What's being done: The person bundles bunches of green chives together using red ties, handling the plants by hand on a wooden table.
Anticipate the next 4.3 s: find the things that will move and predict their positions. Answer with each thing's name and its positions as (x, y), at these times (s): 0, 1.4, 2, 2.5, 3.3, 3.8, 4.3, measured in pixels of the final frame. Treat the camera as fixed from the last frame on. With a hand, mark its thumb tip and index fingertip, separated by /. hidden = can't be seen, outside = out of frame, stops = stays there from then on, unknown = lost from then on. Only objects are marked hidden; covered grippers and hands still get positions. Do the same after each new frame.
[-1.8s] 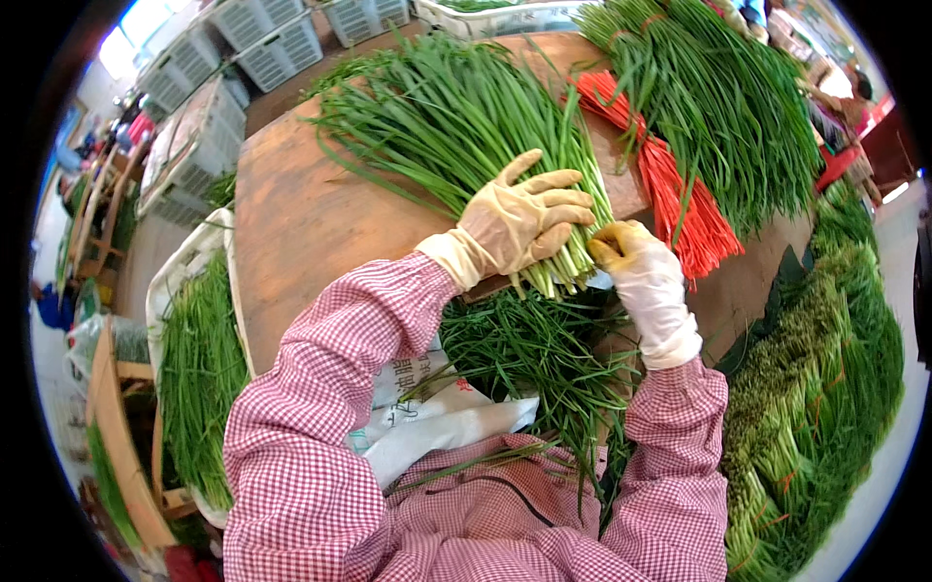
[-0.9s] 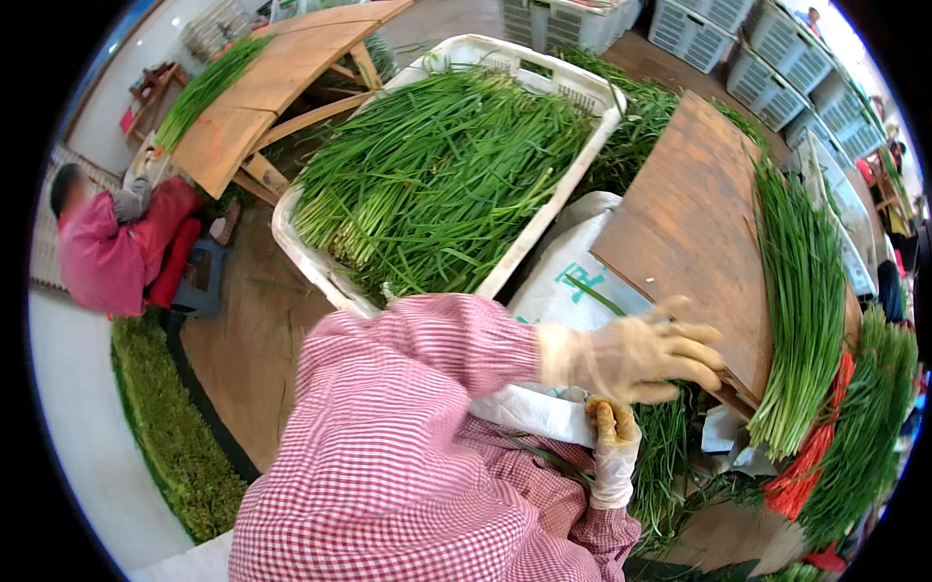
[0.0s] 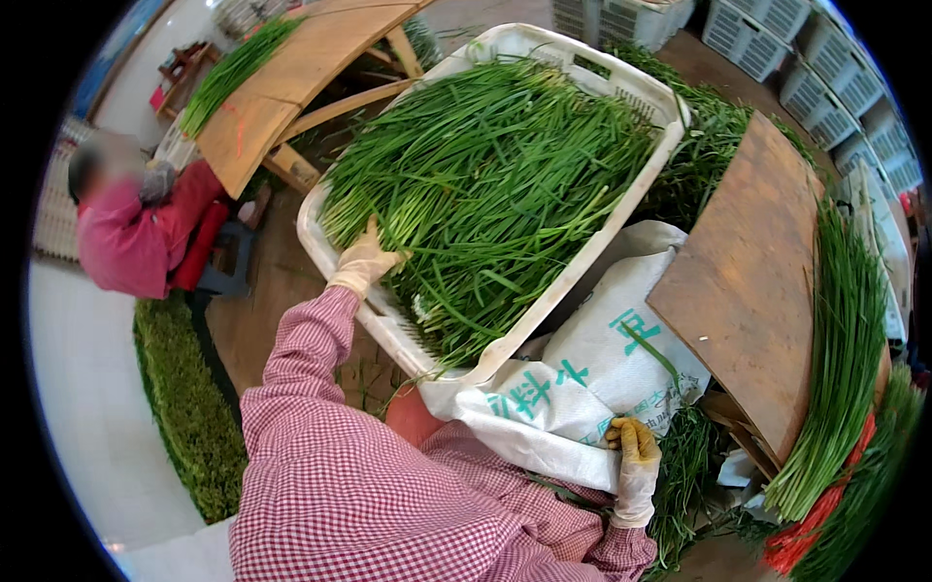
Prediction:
bunch of loose leafy green chives: hidden hidden hidden (585, 198) (568, 193) (534, 154) (580, 179)
left hand: (408, 256)/(369, 214) (625, 174)/(590, 127) (622, 186)/(592, 130) (614, 152)/(578, 128) (590, 153)/(557, 131) (550, 110)/(575, 120) (620, 140)/(610, 138)
right hand: (625, 426)/(615, 424) (732, 367)/(738, 354) (733, 366)/(736, 358) (732, 369)/(740, 358) (723, 366)/(728, 358) (705, 340)/(715, 330) (721, 356)/(727, 348)

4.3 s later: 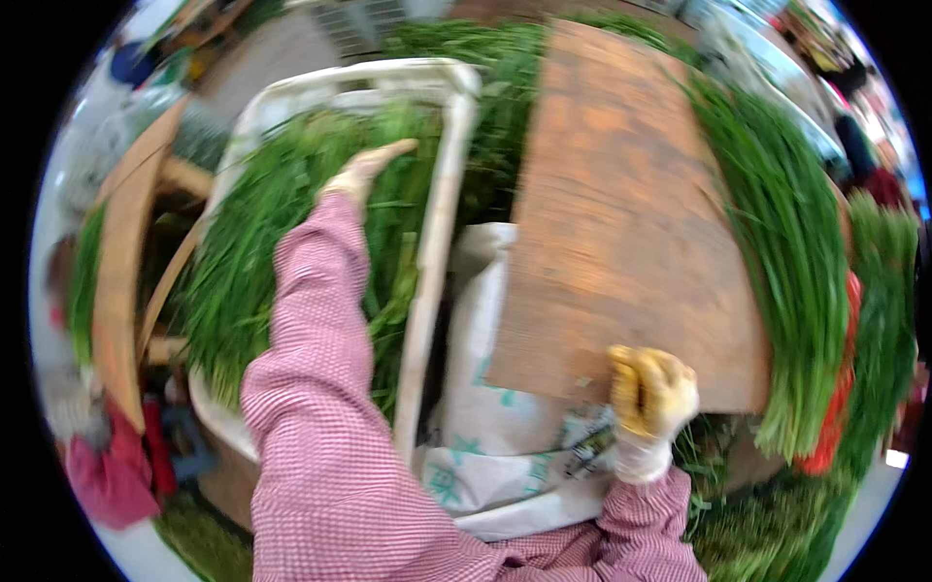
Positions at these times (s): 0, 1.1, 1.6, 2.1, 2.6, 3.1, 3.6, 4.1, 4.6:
bunch of loose leafy green chives: (390, 218) (404, 235) (386, 253) (382, 322) (279, 229) (622, 230) (613, 247) stops
left hand: (404, 152)/(400, 149) (366, 194)/(347, 190) (384, 225)/(342, 163) (399, 317)/(364, 253) (239, 331)/(145, 162) (585, 390)/(645, 371) (501, 464)/(516, 412) (699, 447)/(739, 414) (678, 419)/(673, 406)
right hand: (621, 359)/(621, 355) (458, 250)/(466, 199) (359, 200)/(400, 135) (385, 332)/(360, 272) (211, 287)/(178, 110) (617, 409)/(635, 399) (671, 460)/(704, 426) (789, 213)/(777, 190) (696, 148)/(698, 150)

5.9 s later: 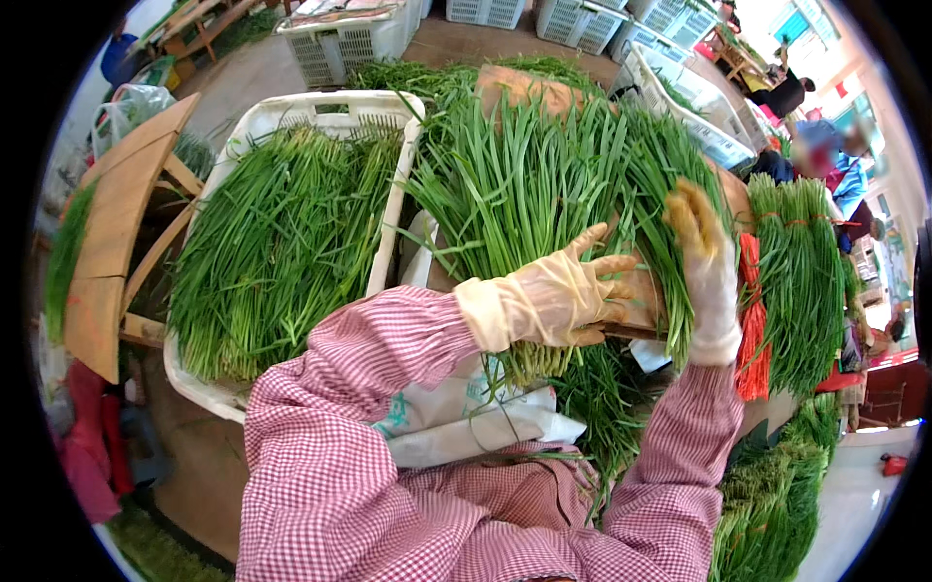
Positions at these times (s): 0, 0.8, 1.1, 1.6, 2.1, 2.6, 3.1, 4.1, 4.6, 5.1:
bunch of loose leafy green chives: (524, 218) (504, 277) (505, 323) (505, 321) (669, 184) (610, 162) (593, 153) (555, 131) (533, 126) (584, 198)
left hand: (601, 338)/(623, 317) (509, 291)/(487, 240) (480, 347)/(465, 306) (520, 299)/(522, 298) (879, 217)/(832, 175) (690, 107)/(682, 78) (702, 95)/(688, 49) outside outside unknown
right hand: (678, 209)/(682, 188) (549, 284)/(565, 254) (551, 359)/(534, 348) (543, 310)/(519, 295) (777, 191)/(746, 116) (656, 154)/(641, 116) (659, 119)/(643, 82) (510, 266)/(563, 181) (567, 333)/(566, 314) (802, 310)/(786, 256)

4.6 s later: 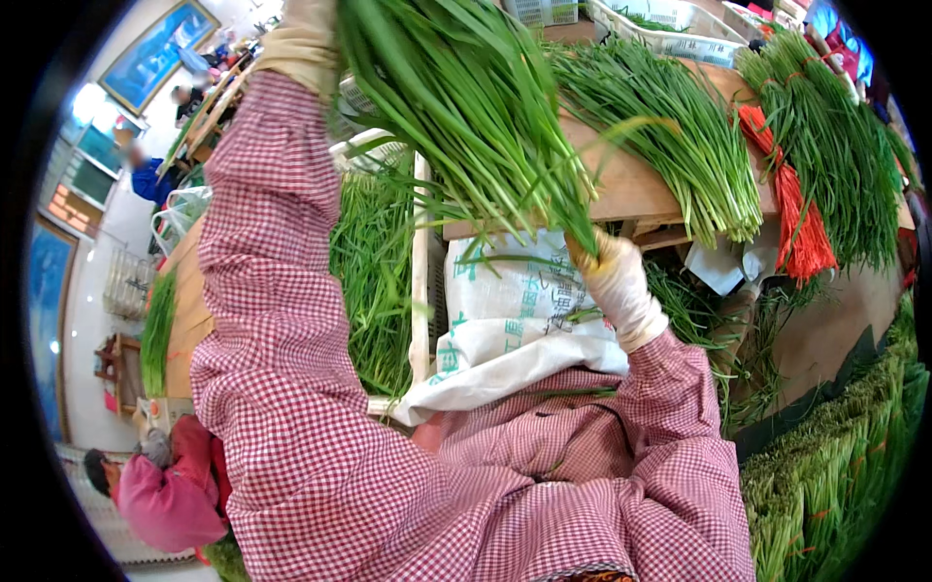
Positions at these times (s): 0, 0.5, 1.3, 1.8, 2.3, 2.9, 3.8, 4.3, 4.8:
bunch of loose leafy green chives: (459, 95) (478, 115) (475, 116) (397, 95) (483, 99) (492, 125) (380, 142) (450, 140) (460, 158)
left hand: outside outside (334, 38)/(359, 27) (265, 35)/(295, 28) outside (338, 30)/(364, 24) (247, 70)/(279, 58) (293, 16)/(338, 7) (332, 47)/(362, 37)
right hand: (563, 241)/(563, 228) (738, 96)/(693, 64) (605, 214)/(518, 207) (632, 343)/(627, 366) (565, 203)/(530, 182) (572, 228)/(546, 210) (586, 326)/(602, 355) (547, 240)/(526, 206) (604, 211)/(544, 197)

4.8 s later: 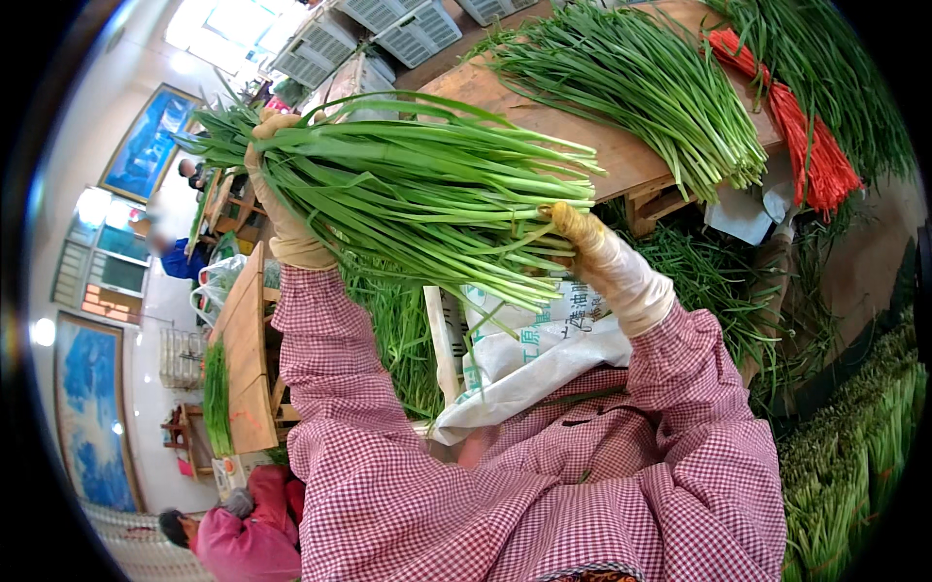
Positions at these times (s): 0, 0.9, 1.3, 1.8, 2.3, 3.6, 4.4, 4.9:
bunch of loose leafy green chives: (415, 189) (384, 193) (399, 191) (435, 199) (340, 131) (336, 159) (408, 175) (383, 145)
left hand: (261, 135)/(281, 116) (214, 155)/(232, 136) (227, 144)/(249, 121) (249, 109)/(280, 88) (182, 100)/(203, 81) (176, 103)/(199, 83) (247, 101)/(276, 78) (233, 91)/(260, 75)
right hand: (559, 203)/(505, 203) (509, 254)/(474, 224) (536, 260)/(488, 240) (600, 340)/(590, 346) (630, 251)/(631, 220) (599, 269)/(598, 235) (630, 232)/(580, 197) (525, 273)/(512, 237)

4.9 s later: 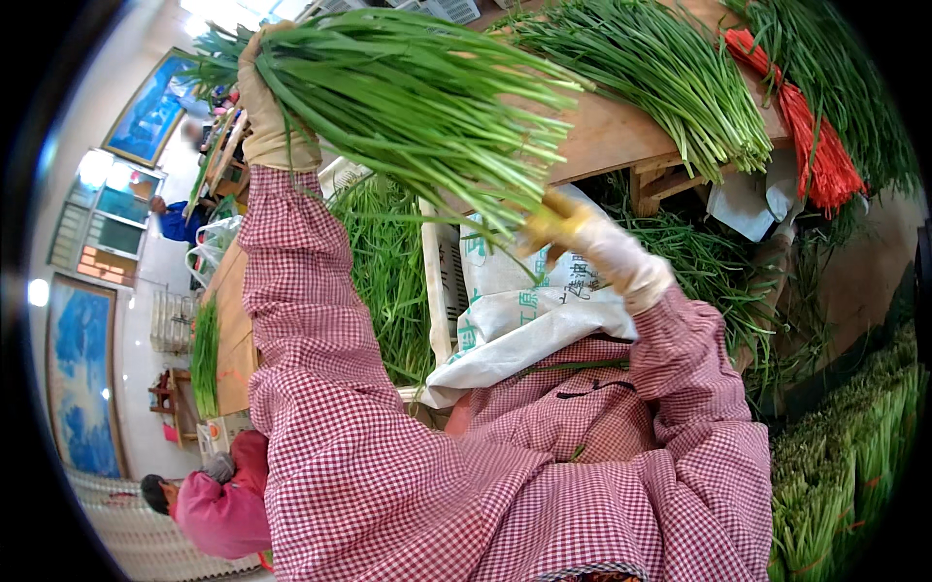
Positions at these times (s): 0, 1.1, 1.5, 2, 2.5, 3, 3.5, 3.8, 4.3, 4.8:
bunch of loose leafy green chives: (408, 99) (406, 112) (415, 105) (414, 115) (382, 99) (368, 86) (391, 88) (380, 101) (378, 91) (442, 111)
left hand: (268, 35)/(297, 21) (251, 44)/(278, 32) (259, 41)/(281, 31) (265, 45)/(290, 33) (257, 49)/(274, 40) (230, 40)/(255, 34) (240, 59)/(255, 50) (241, 64)/(260, 52) (229, 18)/(257, 14) (272, 12)/(289, 16)
right hand: (537, 226)/(525, 197) (562, 219)/(563, 206) (548, 174)/(559, 143) (545, 199)/(565, 182) (557, 210)/(559, 153) (647, 285)/(652, 268) (541, 246)/(544, 275) (622, 242)/(622, 222) (634, 282)/(642, 262) (578, 186)/(549, 187)

